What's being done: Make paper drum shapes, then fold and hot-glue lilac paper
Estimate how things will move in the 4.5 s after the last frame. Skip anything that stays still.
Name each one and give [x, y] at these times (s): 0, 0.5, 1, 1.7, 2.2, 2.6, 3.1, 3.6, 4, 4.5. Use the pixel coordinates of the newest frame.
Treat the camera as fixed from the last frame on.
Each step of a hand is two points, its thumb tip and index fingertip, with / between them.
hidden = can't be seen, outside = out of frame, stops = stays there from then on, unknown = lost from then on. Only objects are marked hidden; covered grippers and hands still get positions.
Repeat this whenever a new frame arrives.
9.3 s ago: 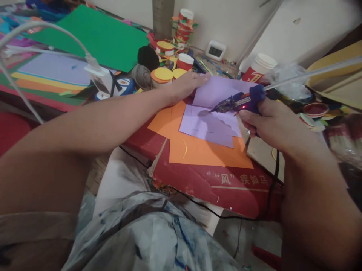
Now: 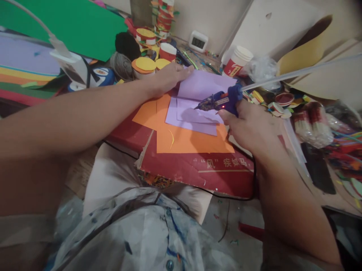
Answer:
blue hot glue gun: hidden hidden [219, 104] [256, 114] [284, 122] [290, 135] [286, 138] [281, 141] stops
folded lilac paper: [199, 98] [199, 98] [198, 98] [202, 99] [202, 99] [201, 104] [199, 109] [195, 109] [192, 109] [188, 115]
left hand: [198, 67]/[182, 83] [203, 75]/[188, 88] [203, 75]/[187, 87] [201, 72]/[186, 86] [197, 84]/[186, 91] unknown

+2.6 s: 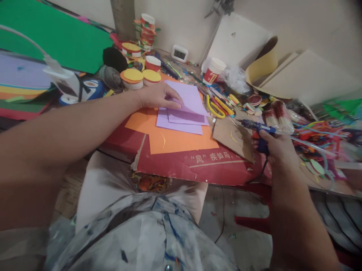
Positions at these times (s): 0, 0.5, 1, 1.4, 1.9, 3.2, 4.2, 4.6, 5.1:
blue hot glue gun: [261, 129] [258, 132] [254, 134] stops
folded lilac paper: [187, 108] [186, 113] [182, 113] [180, 113] [177, 119] [184, 120] [183, 116] [180, 119] [179, 118]
right hand: [257, 135]/[259, 134] [237, 115]/[232, 112] [176, 109]/[183, 96] [178, 111]/[184, 98] [177, 113]/[180, 98] [189, 126]/[184, 118] [191, 122]/[188, 124] [188, 126]/[183, 119] [189, 125]/[183, 119]

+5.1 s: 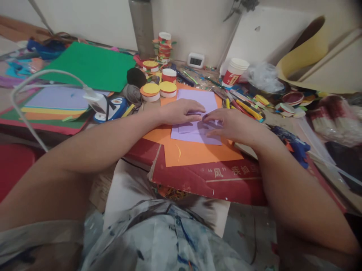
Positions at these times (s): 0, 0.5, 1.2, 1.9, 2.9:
folded lilac paper: [196, 125] [197, 124] [203, 121] [208, 92] [209, 91]
left hand: [200, 119]/[206, 117] [201, 122]/[206, 122] [196, 122]/[198, 122] unknown
right hand: [206, 133]/[200, 126] [203, 129]/[201, 128] [205, 124]/[204, 121] [227, 100]/[220, 104] [220, 101]/[209, 98]

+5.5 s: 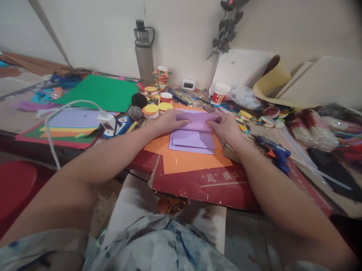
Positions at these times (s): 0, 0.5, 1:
left hand: [189, 123]/[188, 121] [188, 117]/[186, 119] [189, 130]/[189, 124]
right hand: [207, 122]/[207, 119] [268, 127]/[271, 127] [274, 156]/[284, 165]

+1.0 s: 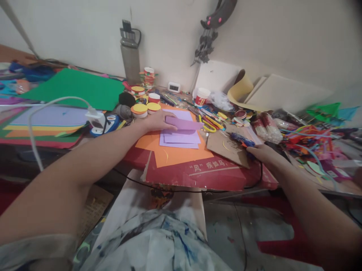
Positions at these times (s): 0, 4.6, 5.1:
blue hot glue gun: [244, 142] hidden [184, 117]
folded lilac paper: [181, 129] hidden [177, 117]

